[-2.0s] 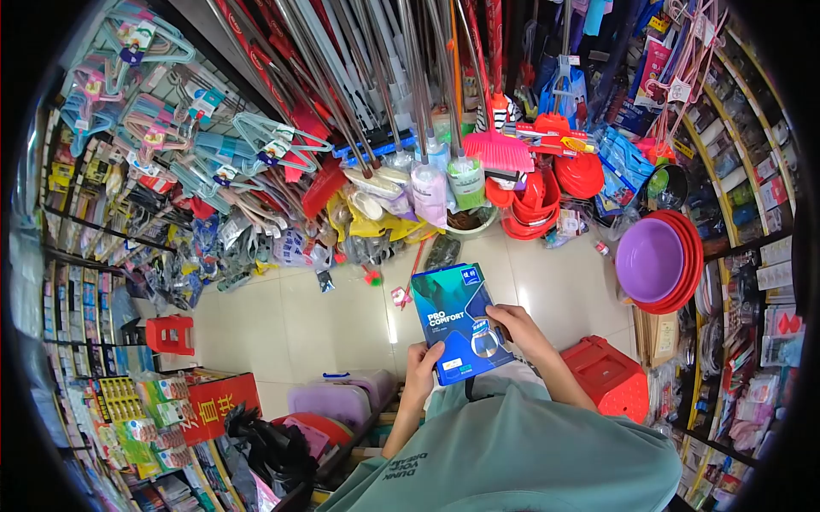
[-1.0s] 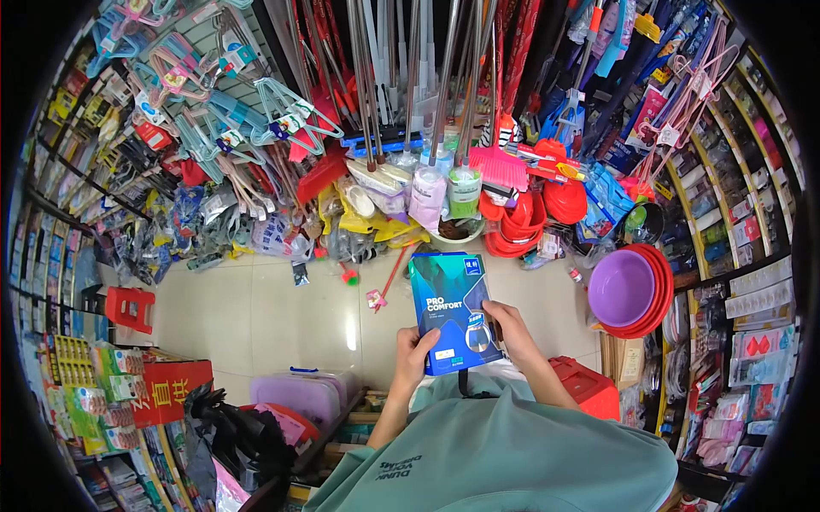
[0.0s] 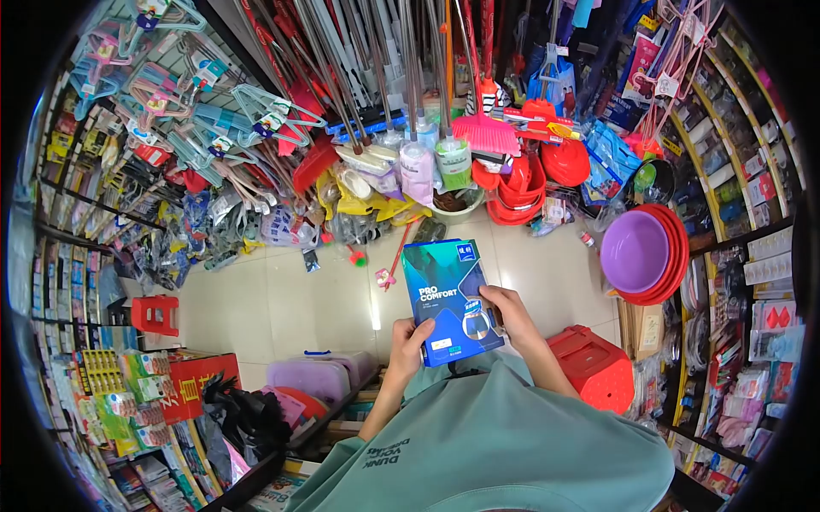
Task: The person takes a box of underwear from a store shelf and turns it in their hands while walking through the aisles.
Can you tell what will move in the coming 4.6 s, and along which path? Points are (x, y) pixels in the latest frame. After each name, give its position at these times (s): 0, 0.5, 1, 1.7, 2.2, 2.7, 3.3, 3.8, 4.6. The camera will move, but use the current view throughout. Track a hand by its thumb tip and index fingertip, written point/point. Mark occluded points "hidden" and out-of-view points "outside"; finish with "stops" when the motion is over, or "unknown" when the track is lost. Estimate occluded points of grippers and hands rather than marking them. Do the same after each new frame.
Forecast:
blue and teal Pro Comfort underwear box: (451, 302) (452, 301) (450, 304) (452, 313) (451, 317) (425, 302) (428, 303) (434, 302) (435, 297)
left hand: (430, 319)/(436, 334) (430, 320)/(437, 334) (424, 322)/(429, 336) (429, 337)/(430, 354) (424, 344)/(435, 344) (401, 332)/(415, 329) (403, 332)/(418, 328) (409, 328)/(420, 332) (410, 322)/(421, 331)
right hand: (486, 289)/(477, 300) (487, 289)/(481, 304) (486, 291)/(480, 308) (484, 298)/(483, 316) (490, 314)/(486, 328) (479, 334)/(487, 342) (481, 334)/(495, 342) (485, 333)/(498, 343) (485, 326)/(498, 338)

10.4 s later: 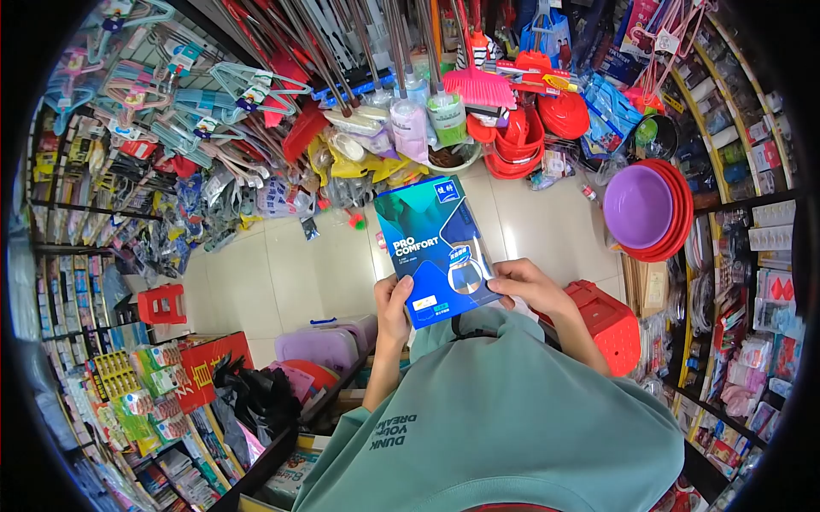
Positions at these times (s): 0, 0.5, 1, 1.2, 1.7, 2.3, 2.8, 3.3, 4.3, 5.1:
left hand: (404, 277)/(419, 282) (405, 277)/(407, 278) (398, 276)/(404, 281) (397, 274)/(405, 285) (395, 276)/(407, 290) (386, 278)/(402, 285) (389, 284)/(402, 277) (384, 289)/(392, 286) (399, 287)/(408, 282) (396, 284)/(405, 275)
right hand: (491, 283)/(507, 294) (493, 281)/(494, 291) (488, 280)/(494, 294) (490, 282)/(495, 294) (489, 286)/(501, 296) (504, 273)/(502, 277) outside outside outside (660, 266)/(637, 227)

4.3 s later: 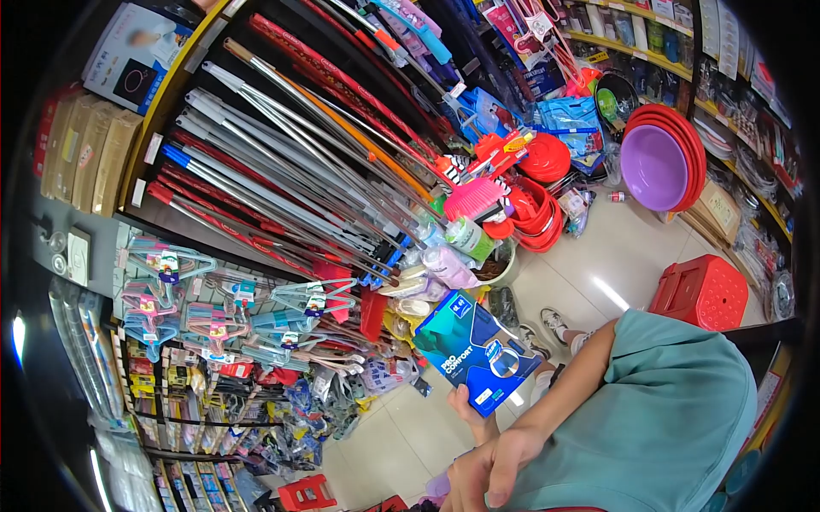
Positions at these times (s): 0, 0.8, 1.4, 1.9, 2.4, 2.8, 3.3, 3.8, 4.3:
right hand: (496, 504)/outside (514, 281)/(440, 293) (514, 249)/(454, 239) (485, 279)/(477, 266) (489, 283)/(507, 266) (492, 283)/(513, 267) (495, 280)/(507, 267) (495, 276)/(487, 260) (522, 278)/(512, 274)

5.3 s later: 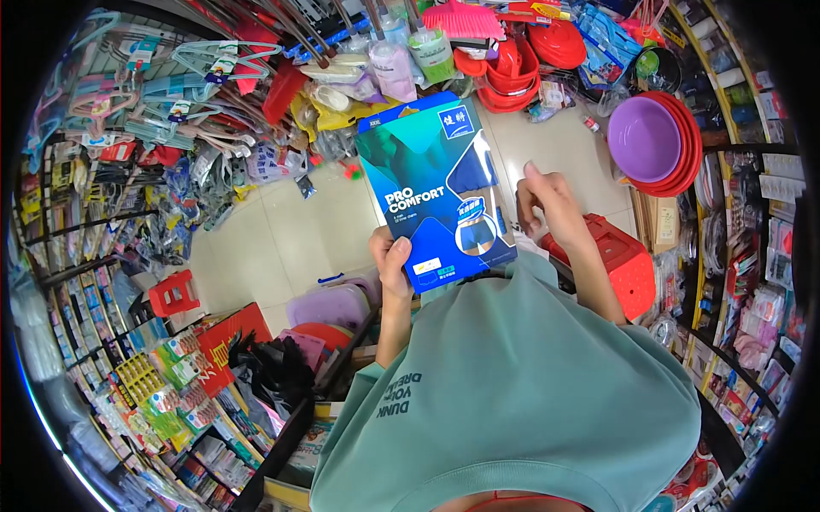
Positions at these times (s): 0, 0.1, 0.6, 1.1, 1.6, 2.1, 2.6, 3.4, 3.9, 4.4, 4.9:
blue and teal Pro Comfort underwear box: (436, 193) (434, 192) (435, 178) (450, 146) (448, 144) (441, 153) (444, 156) (458, 146) stops
left hand: (398, 237)/(417, 230) (398, 235)/(418, 224) (415, 238)/(428, 216) (431, 231)/(431, 245) (434, 236)/(420, 256) (431, 237)/(420, 257) (422, 252)/(416, 259) (415, 242)/(427, 241) (421, 245)/(418, 248) (432, 253)/(439, 239) (432, 253)/(439, 238)
right hand: (525, 174)/(528, 212) (513, 187)/(514, 217) (501, 221)/(528, 234) (509, 205)/(528, 226) (509, 205)/(530, 229) (502, 215)/(527, 235) (493, 231)/(493, 231) (511, 206)/(513, 229) (498, 206)/(500, 225) (513, 202)/(523, 234) (516, 206)/(526, 236)

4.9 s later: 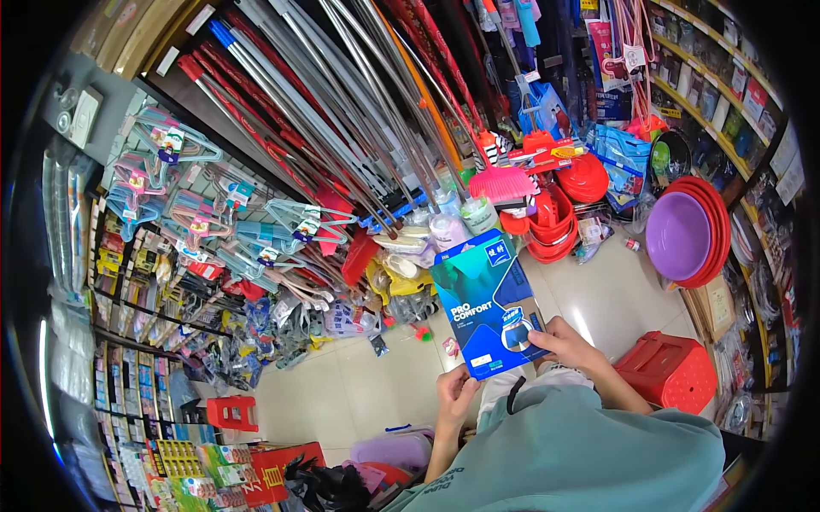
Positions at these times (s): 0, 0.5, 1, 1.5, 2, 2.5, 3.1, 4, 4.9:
blue and teal Pro Comfort underwear box: (488, 305) (491, 304) (500, 299) (492, 302) (479, 308) stops
left hand: (474, 380)/(482, 371) (478, 377)/(485, 373) (487, 376)/(493, 372) (478, 376)/(482, 378) (464, 382)/(466, 385) (465, 375)/(472, 380) (475, 380)/(481, 378) (468, 372)/(478, 371) (461, 374)/(470, 381)
right hand: (531, 336)/(547, 358) (530, 341)/(558, 352) (540, 339)/(561, 349) (529, 349)/(537, 352) (516, 356)/(526, 365) (517, 352)/(532, 363) (514, 353)/(527, 365) (507, 349)/(525, 361) (508, 349)/(526, 367)

